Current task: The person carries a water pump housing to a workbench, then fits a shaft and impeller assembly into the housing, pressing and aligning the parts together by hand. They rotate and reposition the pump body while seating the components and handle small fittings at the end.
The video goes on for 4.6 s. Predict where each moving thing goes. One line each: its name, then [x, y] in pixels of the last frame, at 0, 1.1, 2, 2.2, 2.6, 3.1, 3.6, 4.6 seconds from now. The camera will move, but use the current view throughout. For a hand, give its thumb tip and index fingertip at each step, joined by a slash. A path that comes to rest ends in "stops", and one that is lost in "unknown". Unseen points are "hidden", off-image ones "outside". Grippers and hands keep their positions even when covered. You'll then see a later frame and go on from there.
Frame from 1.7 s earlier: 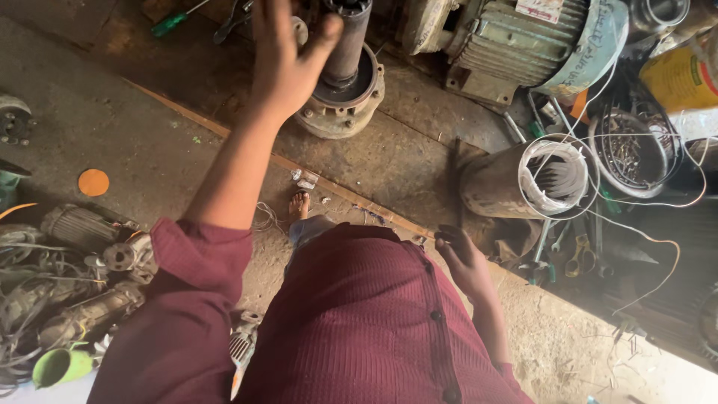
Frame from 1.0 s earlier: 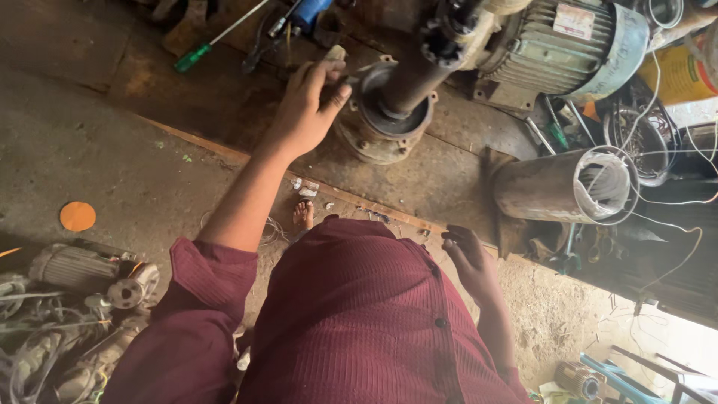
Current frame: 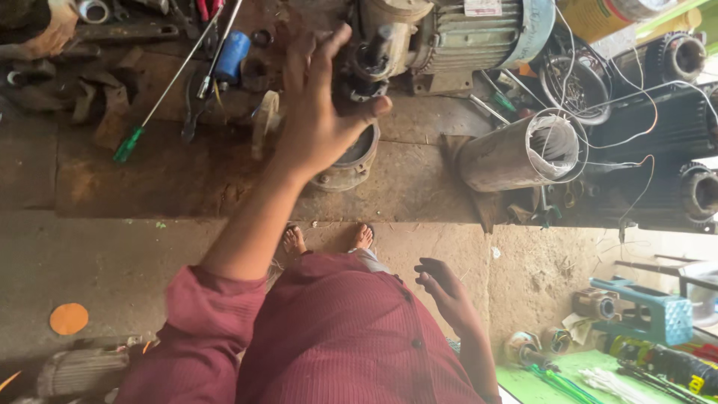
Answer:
left hand: [389, 113]/[342, 30] [367, 63]/[331, 28] [362, 80]/[323, 37] [368, 83]/[288, 42] [346, 110]/[292, 79] [421, 104]/[352, 30] [391, 193]/[352, 132] [363, 88]/[377, 58]
right hand: [425, 276]/[421, 262] [454, 241]/[447, 228] [471, 237]/[461, 226] [464, 240]/[456, 228] [457, 243]/[451, 231] [439, 237]/[433, 224] [461, 106]/[421, 83] [520, 244]/[465, 214]

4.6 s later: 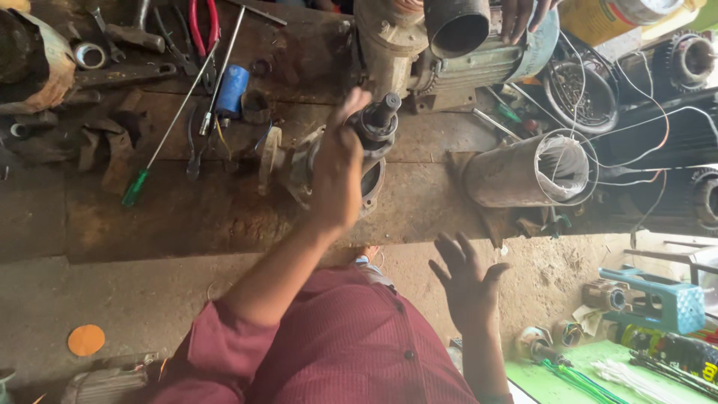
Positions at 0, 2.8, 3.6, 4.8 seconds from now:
left hand: [343, 138]/[358, 99] [273, 224]/[261, 201] [322, 243]/[304, 220] [266, 133]/[262, 121]
right hand: [509, 265]/[456, 231] [506, 242]/[477, 233] [566, 240]/[519, 247] [417, 271]/[409, 268]

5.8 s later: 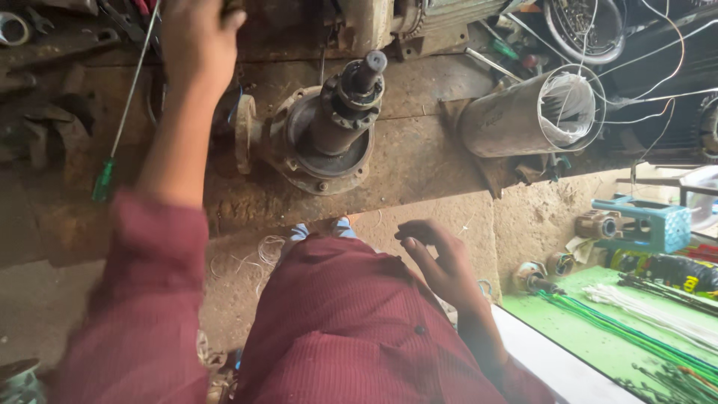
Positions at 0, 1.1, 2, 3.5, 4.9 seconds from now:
right hand: [408, 243]/[403, 230] [350, 166]/[363, 137] [355, 159]/[361, 121] [344, 170]/[343, 153] [382, 177]/[391, 148]

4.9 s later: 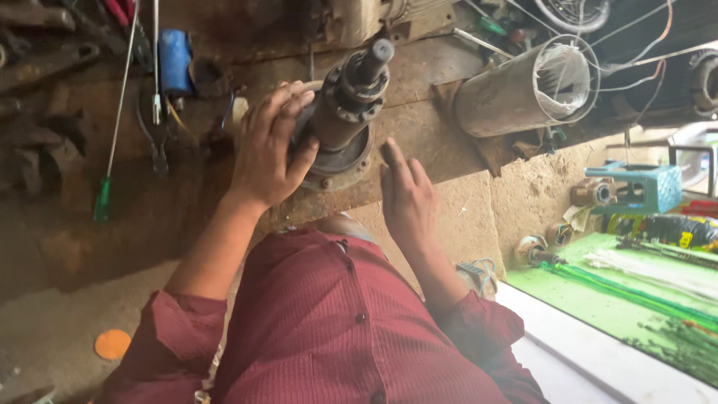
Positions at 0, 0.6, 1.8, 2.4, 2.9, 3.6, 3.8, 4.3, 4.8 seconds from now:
pump housing with upright rotor shaft: [332, 129] [337, 130] [322, 128] [309, 123] [303, 137] [325, 139] [326, 139] [329, 137] [332, 131]
left hand: [317, 143]/[305, 95] [325, 150]/[307, 89] [300, 146]/[280, 96] [236, 112]/[212, 87] [258, 196]/[210, 183] [297, 143]/[280, 97] [300, 148]/[281, 100] [308, 154]/[277, 107] [308, 175]/[281, 98]
right hand: [381, 171]/[388, 142] [380, 148]/[382, 116] [365, 123]/[353, 90] [375, 145]/[364, 118] [364, 137]/[355, 106] [369, 130]/[356, 97] [377, 137]/[366, 105] [377, 155]/[375, 122] [381, 151]/[378, 119]

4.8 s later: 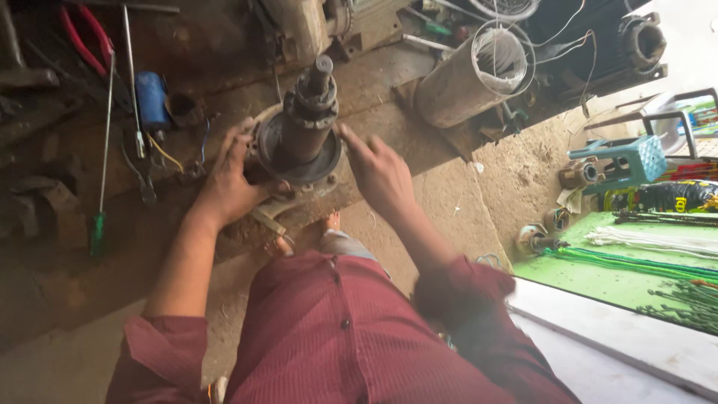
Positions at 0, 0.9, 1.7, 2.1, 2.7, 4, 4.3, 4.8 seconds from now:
pump housing with upright rotor shaft: [300, 144] [287, 167] [286, 167] [300, 165] [307, 173] [307, 168] stops
left hand: [285, 188]/[250, 122] [300, 201]/[244, 160] [300, 185]/[239, 158] [321, 173]/[266, 120] [333, 178]/[277, 122] [327, 180]/[269, 129] [326, 183]/[282, 126] [323, 179]/[295, 120]
right hand: [348, 155]/[340, 126] [341, 164]/[331, 131] [339, 163]/[333, 129] [343, 162]/[338, 135] [346, 156]/[344, 129] [339, 140]/[320, 113] [336, 148]/[321, 117] [349, 180]/[347, 148]

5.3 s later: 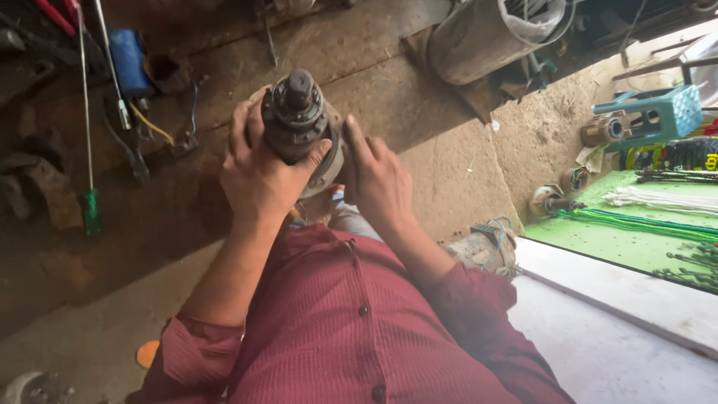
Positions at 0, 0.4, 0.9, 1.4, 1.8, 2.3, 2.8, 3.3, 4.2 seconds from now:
pump housing with upright rotor shaft: [301, 137] [299, 139] [295, 138] [294, 142] [294, 142] [292, 137] [290, 148] [280, 148] [266, 140]
left hand: [327, 143]/[257, 99] [318, 148]/[266, 109] [316, 153]/[267, 112] [315, 156]/[262, 112] [316, 156]/[258, 105] [307, 164]/[305, 96] [314, 152]/[255, 117] [306, 145]/[235, 129] [294, 144]/[220, 133]
right hand: [346, 148]/[349, 111] [344, 142]/[340, 105] [349, 144]/[338, 102] [339, 126]/[317, 85] [342, 127]/[320, 90] [344, 147]/[337, 107] [339, 149]/[329, 111] [337, 143]/[319, 107] [303, 112]/[272, 89]

